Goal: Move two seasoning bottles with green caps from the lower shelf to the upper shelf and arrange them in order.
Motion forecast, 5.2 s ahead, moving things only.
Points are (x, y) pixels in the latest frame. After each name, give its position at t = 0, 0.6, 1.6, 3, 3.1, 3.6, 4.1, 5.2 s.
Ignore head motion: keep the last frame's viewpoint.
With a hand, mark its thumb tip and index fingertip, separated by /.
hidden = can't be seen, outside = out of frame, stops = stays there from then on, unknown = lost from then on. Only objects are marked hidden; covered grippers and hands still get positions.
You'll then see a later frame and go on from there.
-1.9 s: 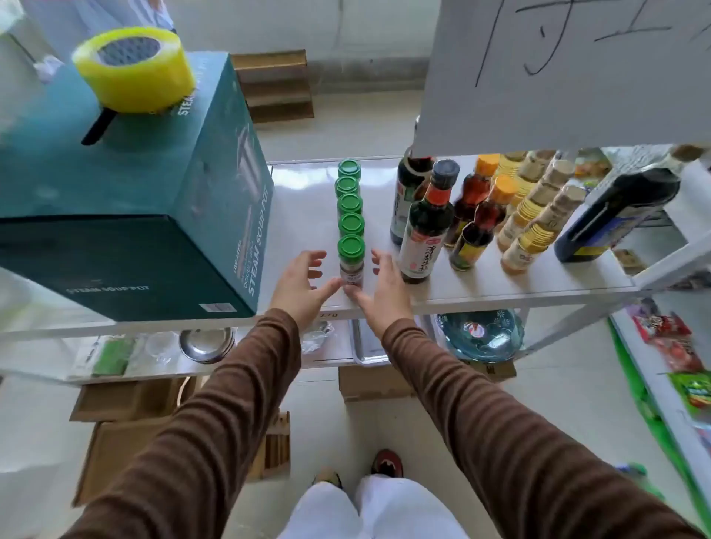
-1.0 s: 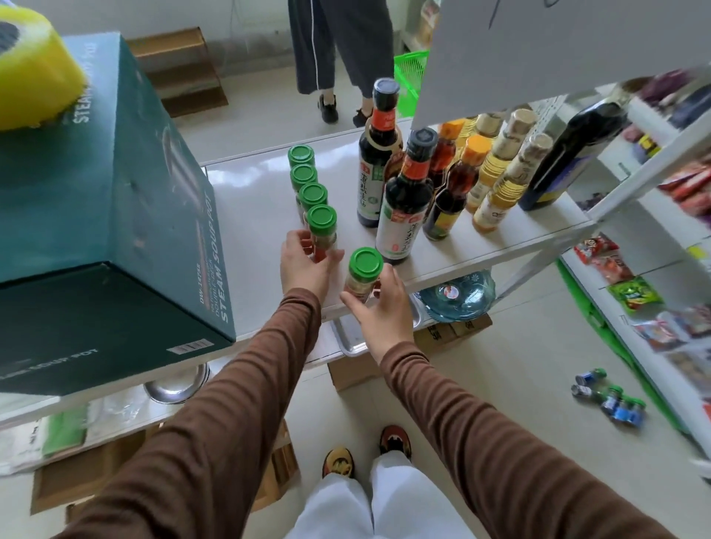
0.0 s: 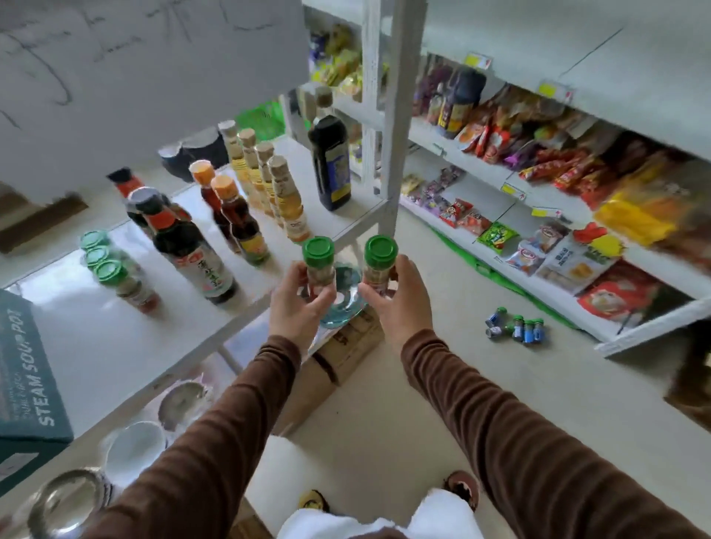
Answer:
green-capped seasoning jar: (379, 264) (676, 170) (679, 60) (653, 42) stops
green-capped seasoning jar: (320, 266) (630, 142) (653, 46) (668, 23) stops
left hand: (335, 289)/(324, 273) (634, 171)/(619, 164) (644, 69)/(642, 56) (646, 40)/(660, 30) (649, 43)/(661, 30) (645, 39)/(650, 30) (639, 39)/(645, 29) (654, 102)/(659, 81)
right hand: (359, 284)/(383, 268) (645, 188)/(665, 185) (651, 77)/(676, 73) (636, 49)/(656, 49) (638, 48)/(659, 49) (635, 50)/(657, 50) (640, 47)/(656, 48) (684, 103)/(693, 80)

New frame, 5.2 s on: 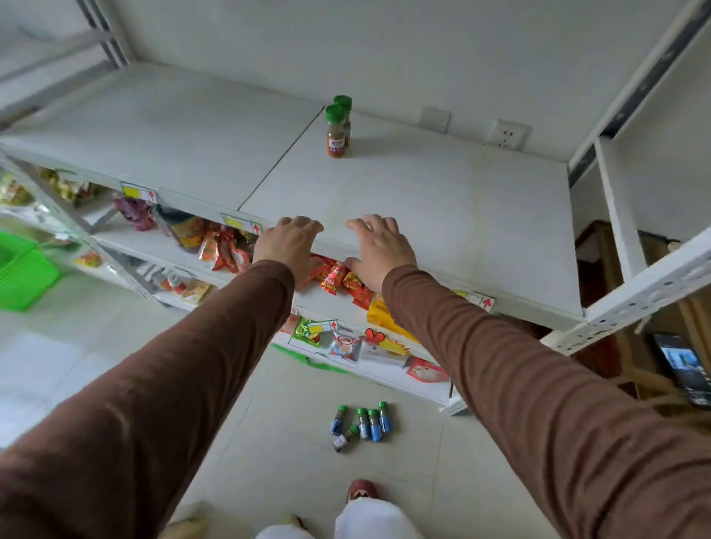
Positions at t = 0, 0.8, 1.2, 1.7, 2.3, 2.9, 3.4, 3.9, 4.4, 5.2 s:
green-capped seasoning jar: hidden hidden hidden hidden hidden hidden hidden hidden outside (346, 312)
green-capped seasoning jar: hidden hidden hidden hidden hidden hidden hidden hidden outside (301, 281)
left hand: (321, 258)/(321, 226) outside outside unknown
right hand: (350, 257)/(351, 223) outside outside unknown

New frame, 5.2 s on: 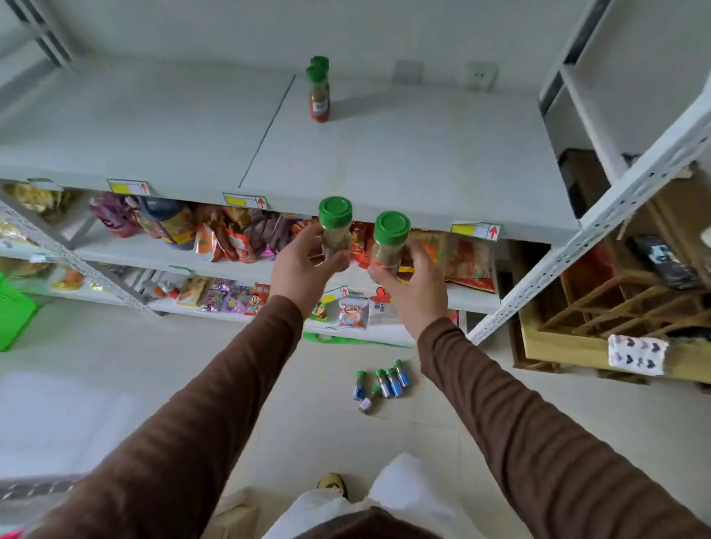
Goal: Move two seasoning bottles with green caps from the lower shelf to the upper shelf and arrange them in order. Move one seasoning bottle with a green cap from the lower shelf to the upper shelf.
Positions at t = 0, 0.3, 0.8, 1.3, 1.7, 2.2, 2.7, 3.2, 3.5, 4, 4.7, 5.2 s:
green-capped seasoning jar: (389, 241) (393, 168) (342, 137) (322, 126) (313, 122) (311, 118) stops
green-capped seasoning jar: (336, 227) (348, 161) (318, 120) (316, 103) stops
left hand: (347, 256)/(335, 240) (357, 183)/(348, 171) (323, 136)/(316, 127) (319, 118)/(312, 109) (309, 124)/(306, 108) (291, 128)/(294, 112) (291, 128)/(292, 113) (289, 142)/(288, 127) (307, 176)/(302, 155) (303, 297)/(280, 265) outside outside
right hand: (371, 268)/(389, 257) (379, 192)/(394, 181) (332, 157)/(346, 150) (310, 145)/(325, 138) (303, 141)/(318, 134) (303, 139)/(321, 132) (299, 138)/(321, 130) (314, 153)/(331, 134) (337, 181)/(339, 159) (327, 286)/(315, 256) outside outside

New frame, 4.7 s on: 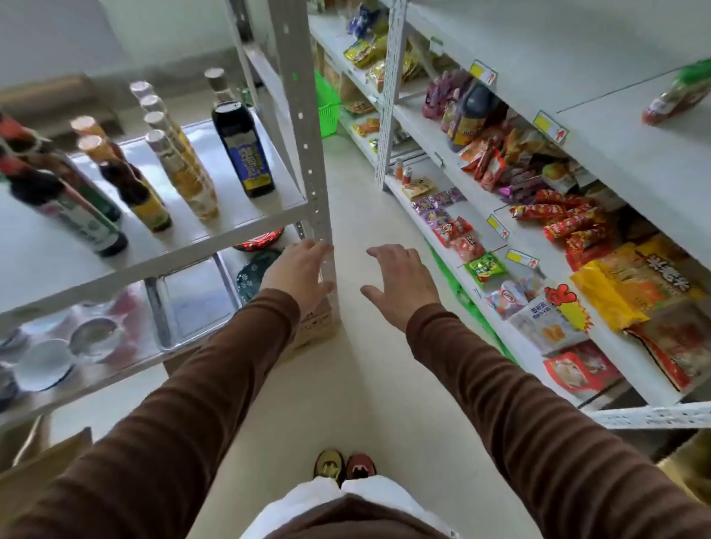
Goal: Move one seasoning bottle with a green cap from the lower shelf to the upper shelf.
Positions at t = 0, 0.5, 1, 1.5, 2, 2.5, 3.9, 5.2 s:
green-capped seasoning jar: hidden (24, 189) (24, 189) (24, 189) (24, 184) outside (605, 236) (658, 96)
left hand: (334, 279)/(331, 244) (189, 307)/(176, 269) outside outside outside outside (537, 254)/(544, 227) (615, 119)/(621, 103)
right hand: (365, 285)/(371, 249) (221, 295)/(223, 254) outside/(7, 245) outside/(24, 199) (21, 203)/(40, 179) outside (569, 250)/(591, 239) (623, 113)/(650, 116)

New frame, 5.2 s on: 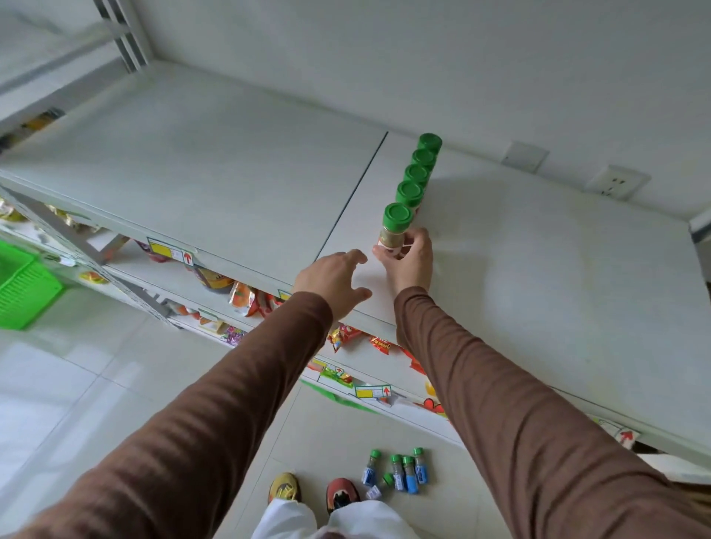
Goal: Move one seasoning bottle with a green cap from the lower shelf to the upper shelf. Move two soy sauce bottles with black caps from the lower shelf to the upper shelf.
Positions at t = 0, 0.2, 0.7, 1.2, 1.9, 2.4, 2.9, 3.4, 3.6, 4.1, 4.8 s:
left hand: (371, 285)/(364, 253) (374, 280)/(367, 249) (374, 288)/(365, 256) (348, 373)/(334, 323) outside outside unknown
right hand: (372, 251)/(399, 242) (373, 248)/(401, 241) (379, 263)/(405, 244) (375, 359)/(381, 325) outside outside unknown

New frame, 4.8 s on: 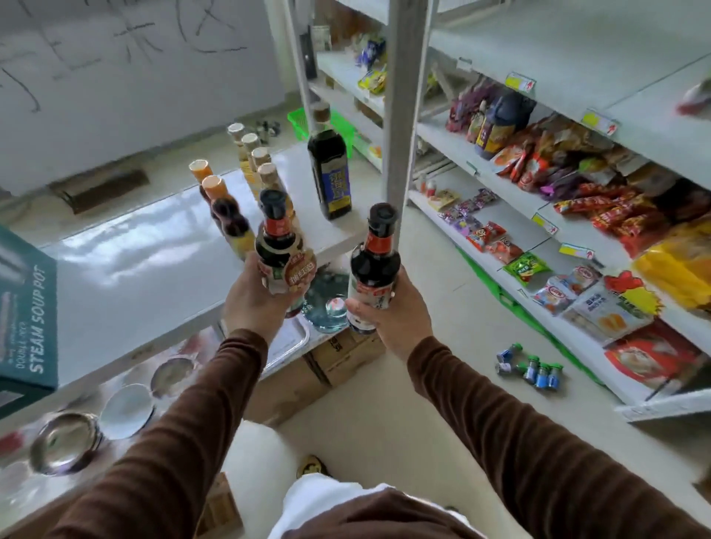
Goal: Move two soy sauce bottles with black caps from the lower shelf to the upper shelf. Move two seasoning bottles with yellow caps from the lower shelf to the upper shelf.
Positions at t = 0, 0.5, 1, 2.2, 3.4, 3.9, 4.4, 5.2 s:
black-capped soy sauce bottle: (373, 272) outside outside outside outside outside outside outside
black-capped soy sauce bottle with neck tag: (282, 255) (585, 231) outside outside outside stops
left hand: (305, 283)/(273, 252) (603, 268)/(580, 236) outside outside outside outside outside (692, 165)/(686, 138)
right hand: (345, 304)/(368, 269) (639, 286)/(677, 260) outside outside outside outside outside outside

